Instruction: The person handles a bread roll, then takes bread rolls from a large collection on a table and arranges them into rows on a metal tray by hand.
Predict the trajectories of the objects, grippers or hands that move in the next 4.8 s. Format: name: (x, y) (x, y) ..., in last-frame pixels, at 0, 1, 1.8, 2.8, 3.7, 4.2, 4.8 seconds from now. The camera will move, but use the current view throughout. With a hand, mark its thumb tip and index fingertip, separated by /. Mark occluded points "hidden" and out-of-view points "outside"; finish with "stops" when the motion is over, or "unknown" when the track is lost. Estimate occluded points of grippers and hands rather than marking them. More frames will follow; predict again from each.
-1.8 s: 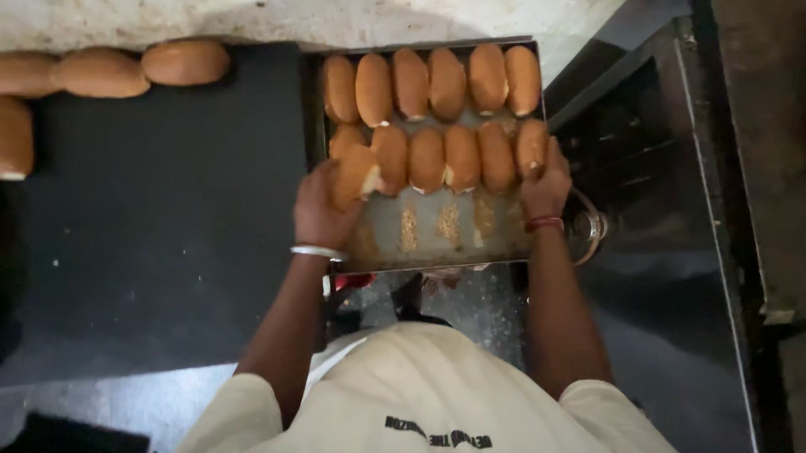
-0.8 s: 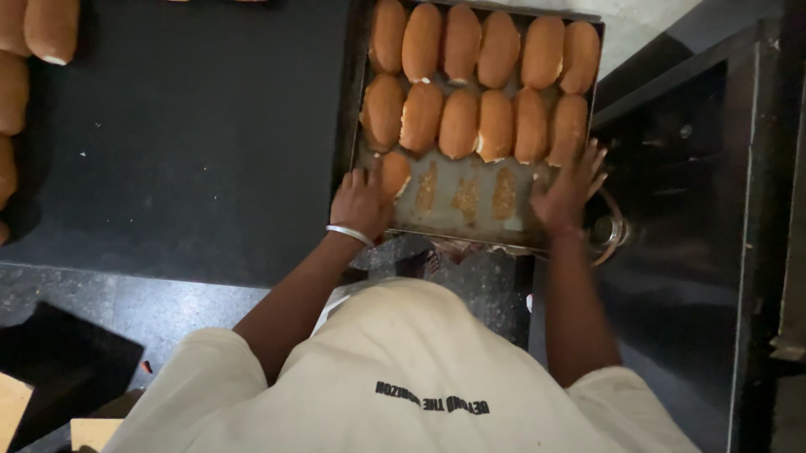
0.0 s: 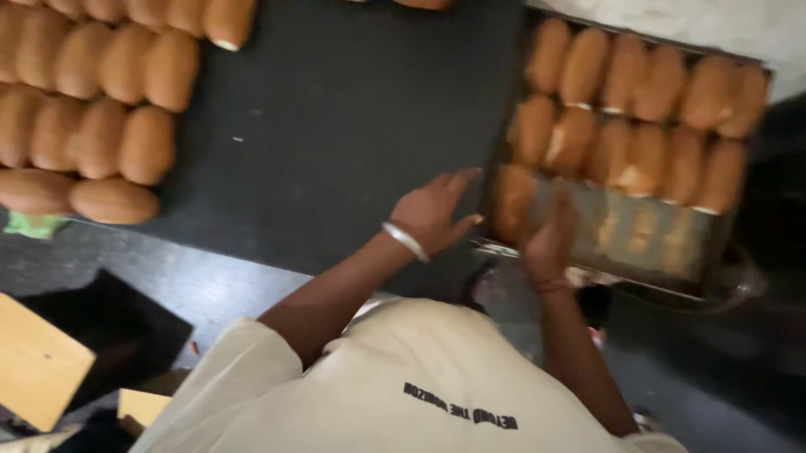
bread roll: hidden (285, 70) (540, 224) (530, 250) stops
bread roll: hidden (346, 174) (596, 228) (565, 252) stops
bread roll: outside outside outside outside (331, 29) (521, 221) (584, 251)
bread roll: (424, 3) (424, 3) (424, 3) (424, 3) (569, 260) (634, 291) (622, 258)
left hand: (473, 221)/(470, 174) (299, 99)/(277, 50) (550, 243)/(544, 176) (392, 184)/(380, 138) (335, 69)/(315, 34) (517, 244)/(505, 199) (585, 266)/(598, 231)
right hand: (528, 216)/(537, 189) (352, 195)/(370, 183) (587, 235)/(610, 226) (401, 166)/(413, 125) (548, 262)/(589, 260) (635, 294)/(650, 289) (612, 262)/(642, 241)

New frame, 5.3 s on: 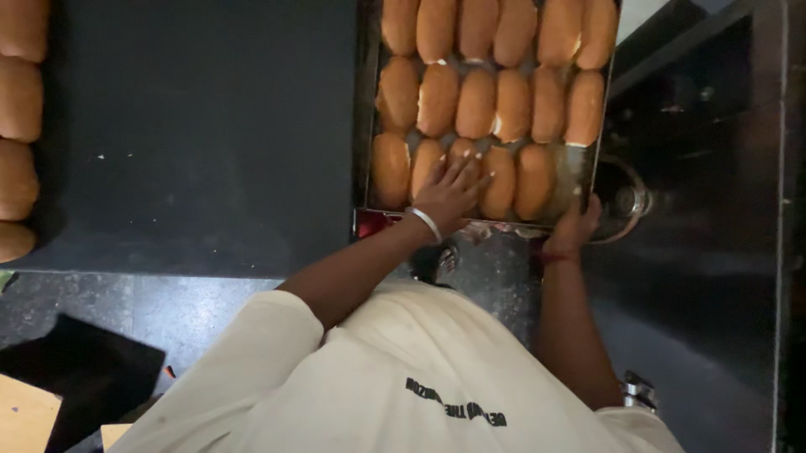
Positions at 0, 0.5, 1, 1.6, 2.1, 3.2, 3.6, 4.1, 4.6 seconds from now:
metal tray holding rolls: (487, 103) (476, 99) (475, 102) (384, 127) (306, 209) stops
bread roll: (15, 180) (15, 180) (15, 180) (15, 180) (15, 180) (155, 226) (414, 238) (398, 239) (412, 283)
bread roll: outside outside outside outside outside outside outside outside (239, 59)
bread roll: (14, 240) (14, 240) (14, 240) (14, 240) (14, 240) (48, 241) (50, 236) (73, 250) (270, 119)
left hand: (472, 214)/(491, 169) (413, 178)/(376, 130) (401, 145)/(364, 121) (283, 179)/(283, 165) (163, 219)/(155, 204) (43, 274)/(27, 204) (52, 272)/(38, 205) (103, 275)/(43, 224) (270, 154)/(266, 91)
right hand: (576, 191)/(590, 189) (594, 174)/(599, 170) (607, 187)/(608, 191) (531, 211)/(529, 233) (326, 182)/(331, 170) (172, 234)/(190, 202) (415, 252)/(432, 233) (395, 252)/(421, 225) (369, 223)/(372, 221)

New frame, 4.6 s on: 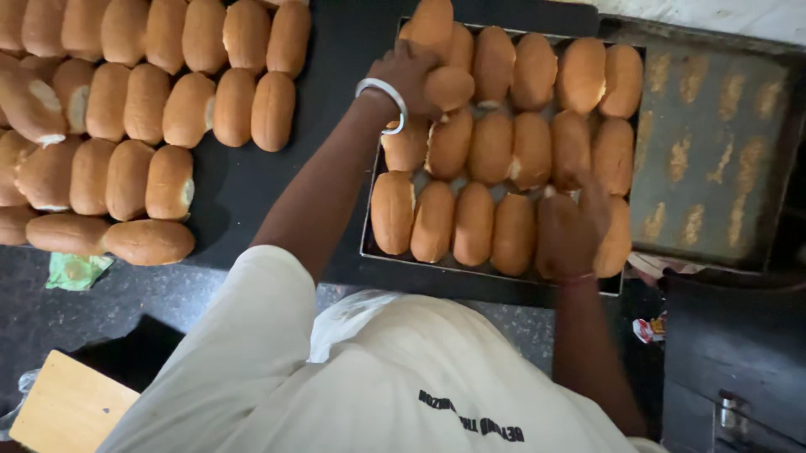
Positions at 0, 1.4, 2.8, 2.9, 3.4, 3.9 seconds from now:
bread roll: (429, 28) (412, 54) stops
bread roll: (447, 88) (457, 49) stops
bread roll: (234, 107) (234, 107) (516, 96) (538, 54) (520, 51) (556, 102)
bread roll: (273, 111) (273, 111) (557, 111) (579, 67) (558, 54) (601, 105)
left hand: (438, 123)/(439, 63) (381, 113)/(358, 65) (531, 138)/(528, 35) (545, 83)/(540, 11) (541, 78)/(520, 11) (324, 193)/(297, 156)
right hand: (547, 193)/(553, 191) (455, 48)/(500, 12) (527, 145)/(570, 96) (550, 103)/(586, 45) (541, 79)/(584, 21) (378, 154)/(382, 116)

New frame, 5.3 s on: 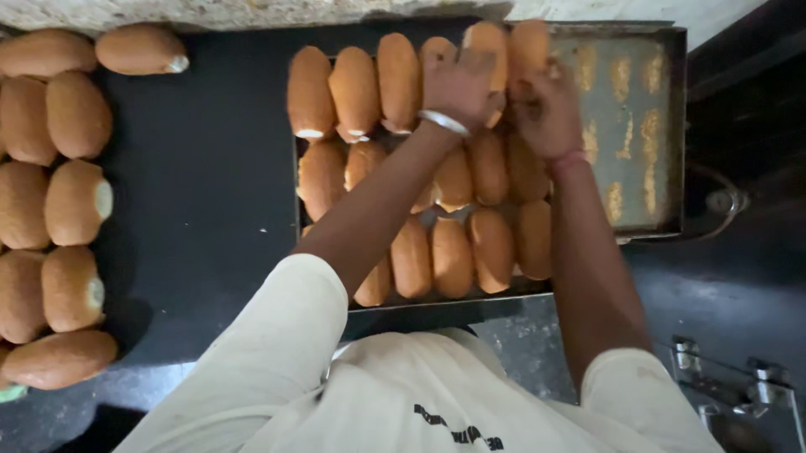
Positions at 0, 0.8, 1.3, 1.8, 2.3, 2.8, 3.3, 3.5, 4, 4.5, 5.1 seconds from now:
bread roll: (486, 63) (450, 148) stops
bread roll: (530, 57) (477, 159) stops
bread roll: (59, 359) (59, 359) (143, 382) (165, 389) (217, 343) (217, 331) (354, 247) (380, 219) (391, 206) (374, 210) (374, 210)
bread roll: (72, 288) (72, 288) (72, 288) (72, 288) (72, 288) (247, 335) (389, 261) (422, 225) (430, 202) stops
bread roll: (77, 201) (77, 201) (166, 240) (217, 255) (280, 329) (271, 303) (419, 239) (459, 208) (471, 188) (481, 198) (481, 198)
bread roll: (25, 120) (25, 120) (25, 120) (25, 120) (25, 120) (25, 120) (25, 120) (25, 120) (25, 120) (25, 120) (69, 140)
bread roll: (78, 115) (78, 115) (78, 115) (78, 115) (78, 115) (78, 115) (78, 115) (78, 115) (78, 115) (78, 115) (132, 142)
bread roll: (141, 50) (141, 50) (141, 50) (141, 50) (141, 50) (141, 50) (141, 50) (141, 50) (141, 50) (141, 50) (208, 98)
left hand: (502, 93)/(500, 47) (396, 242)/(386, 205) (222, 335)/(196, 303) (252, 368)/(239, 326) (259, 324)/(280, 301) (278, 346)/(261, 291) (389, 283)/(382, 220) (400, 257)/(401, 182) (415, 237)/(395, 173) (303, 258)/(281, 208) (202, 153)/(141, 100)
right hand: (522, 101)/(526, 73) (417, 205)/(427, 173) (224, 243)/(217, 200) (300, 258)/(276, 246) (345, 324)/(333, 281) (297, 343)/(276, 283) (403, 288)/(415, 225) (433, 260)/(440, 189) (446, 236)/(461, 171) (362, 226)/(389, 174) (252, 115)/(262, 65)

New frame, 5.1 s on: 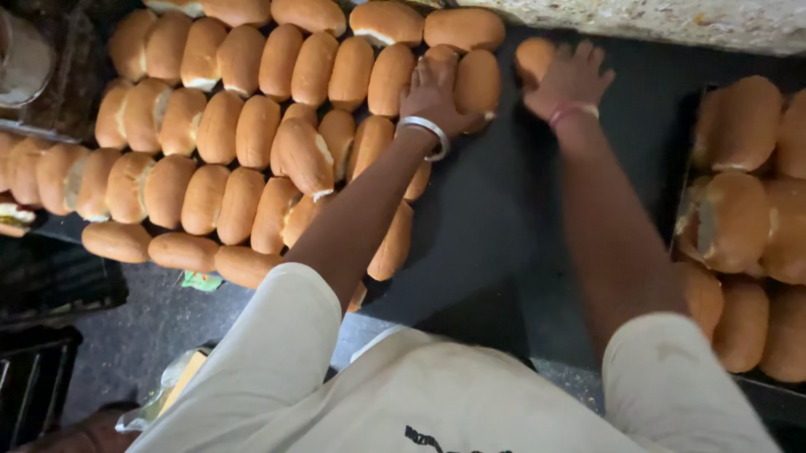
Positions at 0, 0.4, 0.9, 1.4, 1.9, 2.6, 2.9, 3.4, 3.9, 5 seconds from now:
bread roll: (437, 72) (510, 156) (540, 216) (731, 291) outside outside outside stops
bread roll: (477, 88) (540, 183) (550, 236) (697, 296) outside stops
bread roll: (538, 60) (580, 209) (610, 276) outside outside outside outside outside outside hidden
bread roll: (392, 242) (392, 242) (392, 242) (392, 242) (392, 242) (392, 242) (392, 242) (392, 242) (392, 242) (437, 292)
bread roll: (418, 180) (418, 180) (418, 180) (418, 180) (418, 180) (418, 180) (418, 180) (418, 180) (418, 180) (481, 256)
left hand: (483, 114)/(451, 48) (525, 221)/(520, 150) (512, 232)/(510, 153) (632, 293)/(603, 202) (762, 265)/(755, 199) (760, 298)/(780, 216) (723, 258)/(759, 206) (717, 243)/(735, 196) (755, 276)/(792, 208) (437, 315)/(433, 260)
right hand: (530, 88)/(566, 39) (551, 217)/(607, 190) (546, 257)/(588, 240) (684, 322)/(707, 278) outside outside outside outside outside (485, 271)/(483, 222)

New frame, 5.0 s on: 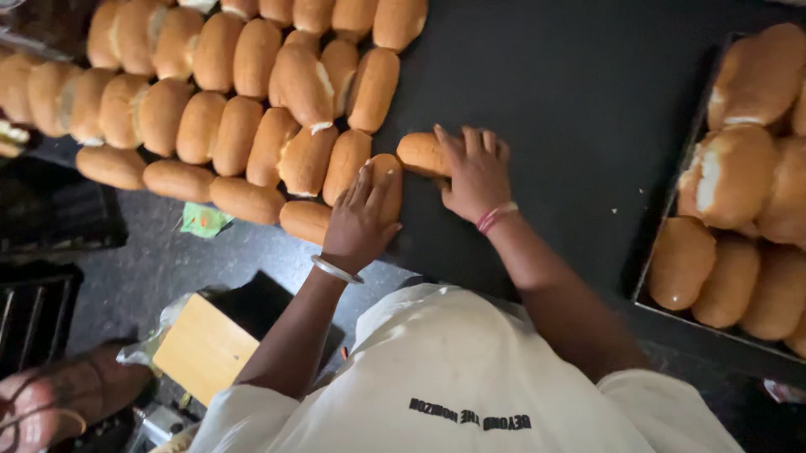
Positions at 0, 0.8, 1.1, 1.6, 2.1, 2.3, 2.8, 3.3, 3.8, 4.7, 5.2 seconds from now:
bread roll: (383, 189) (630, 239) (721, 232) (777, 249) (747, 284) stops
bread roll: (428, 154) (762, 255) (795, 252) (794, 249) outside stops
bread roll: (307, 221) (307, 221) (307, 221) (307, 221) (307, 221) (307, 221) (347, 263) (389, 269) (491, 272) (441, 258) (473, 261)
bread roll: (346, 166) (346, 166) (346, 166) (346, 166) (346, 166) (346, 166) (346, 166) (346, 166) (478, 218) (481, 251) (518, 268)
bread roll: (304, 84) (304, 84) (304, 84) (304, 84) (304, 84) (304, 84) (304, 84) (382, 210) (569, 204) (532, 250) (628, 298)
left hand: (399, 230)/(388, 173) (581, 241)/(584, 163) (644, 248)/(625, 164) (622, 265)/(658, 188) (574, 265)/(582, 210) (465, 257)/(464, 229) (360, 285)/(354, 233) (396, 287)/(390, 241) (479, 289)/(500, 231) (454, 307)/(446, 226) (481, 288)/(493, 233)
right hand: (443, 183)/(435, 129) (652, 257)/(733, 233) (670, 263)/(750, 222) (664, 270)/(713, 241) (660, 273)/(742, 247) (590, 257)/(640, 224) (353, 197)/(350, 148) (412, 211)/(401, 171) (566, 215)/(584, 168) (480, 255)/(529, 203) (515, 266)/(537, 202)

